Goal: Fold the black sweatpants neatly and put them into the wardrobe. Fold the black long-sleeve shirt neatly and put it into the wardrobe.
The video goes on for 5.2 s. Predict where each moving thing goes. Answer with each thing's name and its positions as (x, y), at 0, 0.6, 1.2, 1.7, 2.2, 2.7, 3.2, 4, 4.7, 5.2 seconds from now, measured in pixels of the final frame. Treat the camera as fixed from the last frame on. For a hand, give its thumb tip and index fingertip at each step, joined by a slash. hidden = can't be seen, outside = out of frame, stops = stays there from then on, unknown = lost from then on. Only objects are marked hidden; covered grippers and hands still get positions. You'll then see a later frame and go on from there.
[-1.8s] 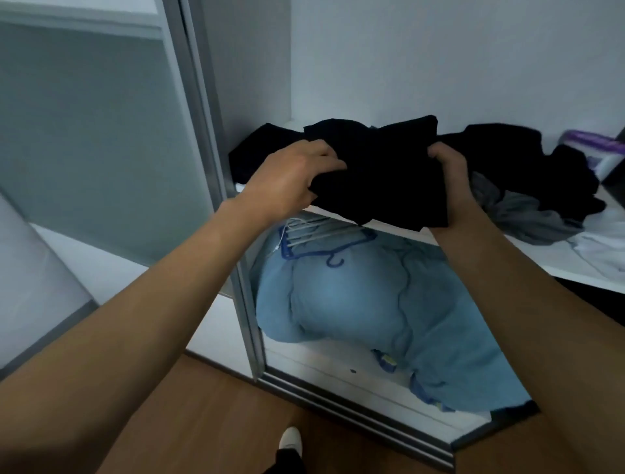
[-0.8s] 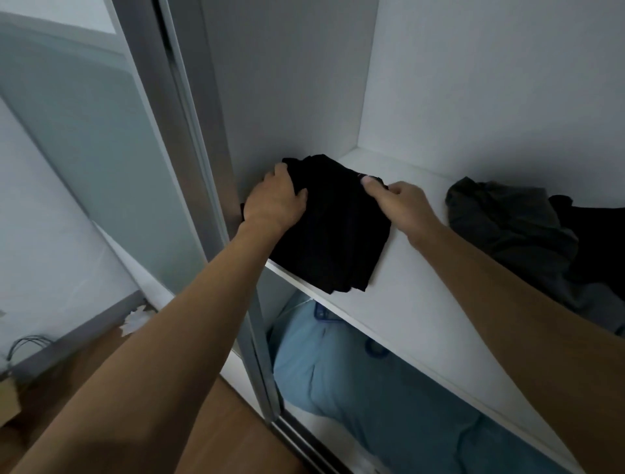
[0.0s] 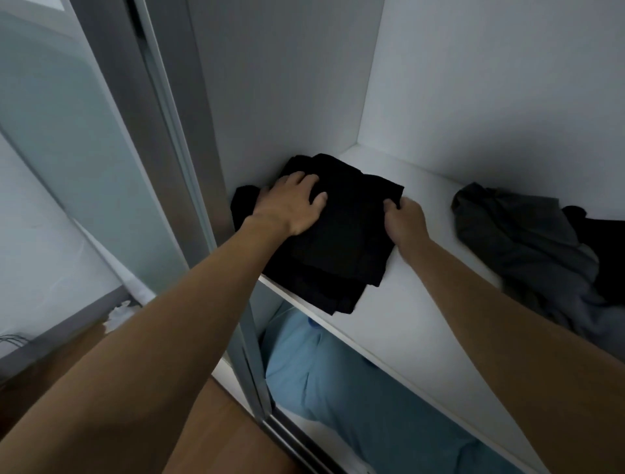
black long-sleeve shirt: (601, 249) (601, 249) (601, 249) outside outside outside outside outside outside outside
gray garment: (537, 259) (537, 259) (592, 305) outside hidden hidden hidden hidden hidden hidden
left hand: (324, 191)/(316, 177) (424, 193)/(433, 180) (588, 268)/(590, 252) (579, 314)/(594, 293) outside outside unknown
right hand: (388, 201)/(383, 210) (482, 227)/(486, 217) (581, 343)/(582, 329) outside outside outside unknown

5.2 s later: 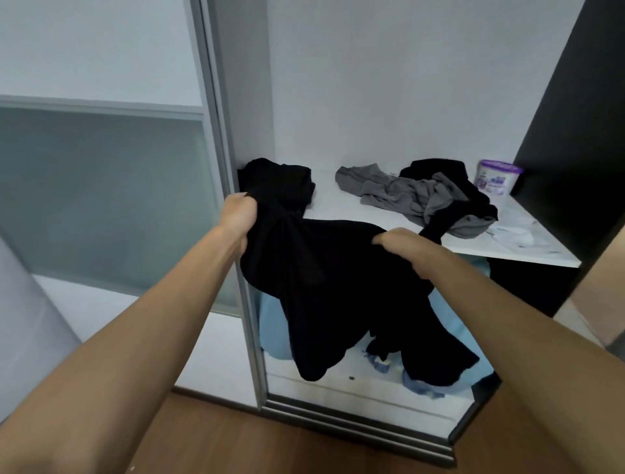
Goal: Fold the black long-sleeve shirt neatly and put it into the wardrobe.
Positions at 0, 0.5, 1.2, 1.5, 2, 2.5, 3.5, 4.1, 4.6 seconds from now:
black long-sleeve shirt: (332, 283) (329, 281) (311, 288) (315, 293) (336, 304) (337, 269) (329, 331) (309, 357) (322, 330)
left hand: (257, 206)/(271, 205) (275, 268)/(283, 249) (264, 225)/(279, 226) (269, 211)/(269, 224) (273, 293)/(295, 254) (308, 301)/(310, 275) (335, 242)/(319, 252) (266, 277)/(277, 278) (283, 263)/(292, 268)
right hand: (372, 242)/(372, 251) (338, 214)/(328, 219) (344, 232)/(336, 235) (325, 223)/(323, 242) (340, 236)/(320, 232) (366, 197)/(351, 172) (325, 252)/(331, 253) (331, 287)/(340, 299) (351, 304)/(366, 309)

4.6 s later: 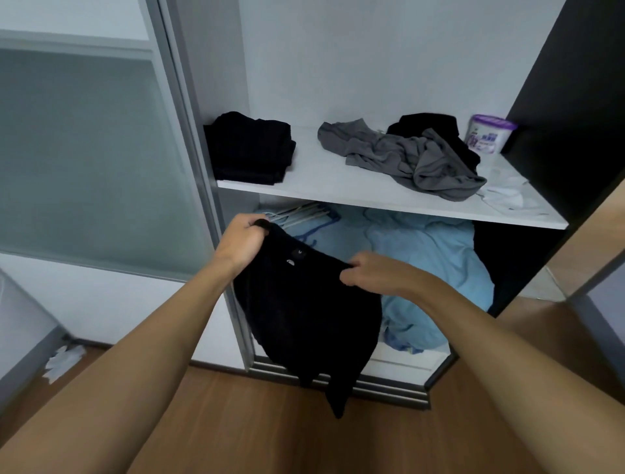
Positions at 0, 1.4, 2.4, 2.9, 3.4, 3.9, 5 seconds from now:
black long-sleeve shirt: (308, 308) (338, 359) (354, 372) (377, 380) (378, 387) (378, 404) (370, 401)
left hand: (262, 235)/(272, 240) (272, 301)/(274, 307) (316, 296)/(292, 313) (356, 326)/(355, 345) (389, 330)/(390, 346) (395, 379)/(397, 356) (373, 347)/(378, 344)
right hand: (339, 279)/(355, 284) (393, 304)/(415, 312) (425, 366)/(424, 362) (431, 341)/(422, 346) (398, 331)/(388, 336) (404, 335)/(393, 343) (398, 352)/(413, 370)

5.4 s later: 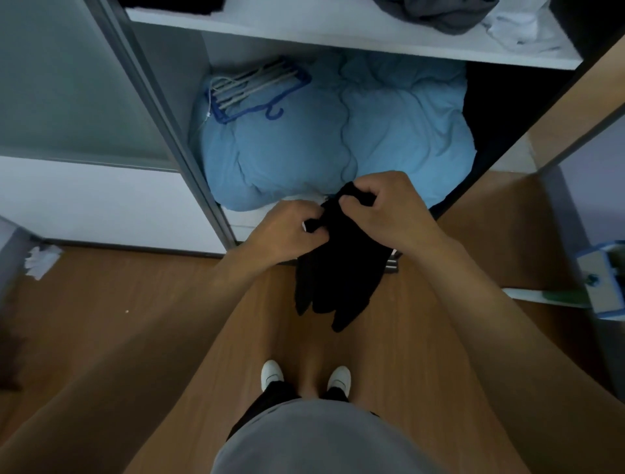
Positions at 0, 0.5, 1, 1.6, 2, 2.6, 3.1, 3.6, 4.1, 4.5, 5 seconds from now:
black long-sleeve shirt: (340, 259) (340, 253) (321, 261) (289, 244) (300, 253) (314, 238) (317, 232) (307, 255) (300, 253) (307, 261) (325, 272)
left hand: (323, 230)/(316, 236) (298, 240)/(296, 246) (268, 222)/(292, 220) (292, 188)/(282, 197) (299, 197)/(288, 206) (268, 211)/(266, 221) (276, 242)/(273, 249) (220, 243)/(228, 247) (201, 203)/(215, 212) (231, 195)/(247, 204) (260, 189)/(277, 195)
right hand: (344, 197)/(369, 214) (360, 192)/(386, 213) (380, 217)/(366, 220) (322, 236)/(323, 223) (315, 216)/(318, 221) (346, 176)/(346, 189) (305, 146)/(309, 158) (358, 203)/(322, 196) (319, 212)/(323, 230) (320, 239)/(321, 237) (341, 262)/(327, 263)

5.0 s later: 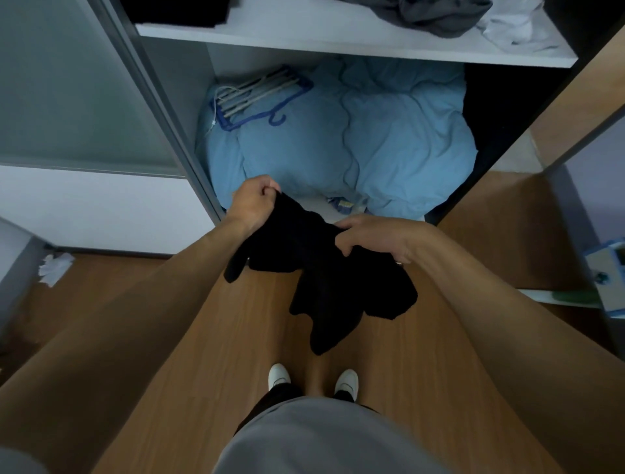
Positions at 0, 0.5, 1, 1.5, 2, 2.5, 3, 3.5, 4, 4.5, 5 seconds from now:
black long-sleeve shirt: (327, 269) (336, 269) (341, 257) (349, 250) (334, 266) (333, 257) (336, 268) (333, 258) (328, 265) (331, 264) (320, 273)
left hand: (264, 191)/(280, 196) (311, 215)/(315, 221) (313, 228)/(314, 221) (328, 237)/(330, 250) (328, 209)/(339, 215) (323, 199)/(340, 213) (311, 192)/(316, 203) (320, 193)/(325, 203) (298, 203)/(317, 213) (313, 205)/(320, 218) (301, 222)/(294, 217)
right hand: (341, 257)/(329, 259) (340, 244)/(322, 239) (347, 225)/(342, 221) (349, 208)/(351, 204) (375, 197)/(364, 228) (370, 230)/(358, 246) (379, 232)/(354, 255) (356, 232)/(350, 224) (344, 229)/(340, 224) (350, 248)/(346, 242) (365, 235)/(376, 241)

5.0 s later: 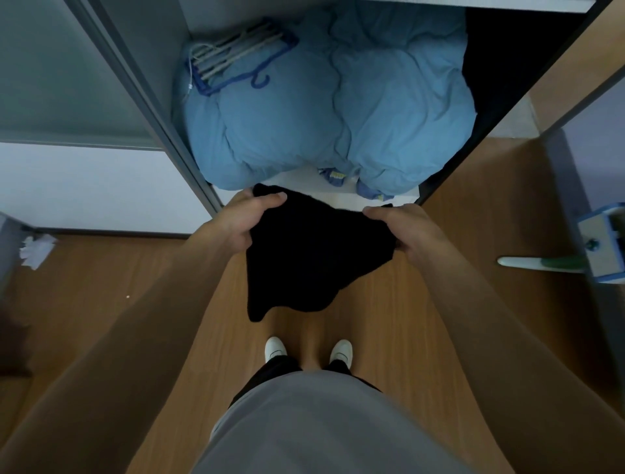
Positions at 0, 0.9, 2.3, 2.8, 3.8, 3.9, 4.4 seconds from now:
black long-sleeve shirt: (311, 249) (328, 254) (341, 237) (328, 226) (309, 198) (306, 197) (290, 190)
left hand: (288, 196)/(281, 190) (296, 209)/(306, 184) (310, 207)/(306, 192) (291, 161)/(290, 176) (251, 165)/(266, 161) (251, 166)/(257, 157) (258, 178)/(258, 136)
right hand: (358, 208)/(370, 213) (352, 240)/(363, 220) (395, 191)/(387, 191) (381, 187)/(366, 187) (365, 173)/(358, 161) (367, 182)/(364, 166) (366, 175)/(355, 132)

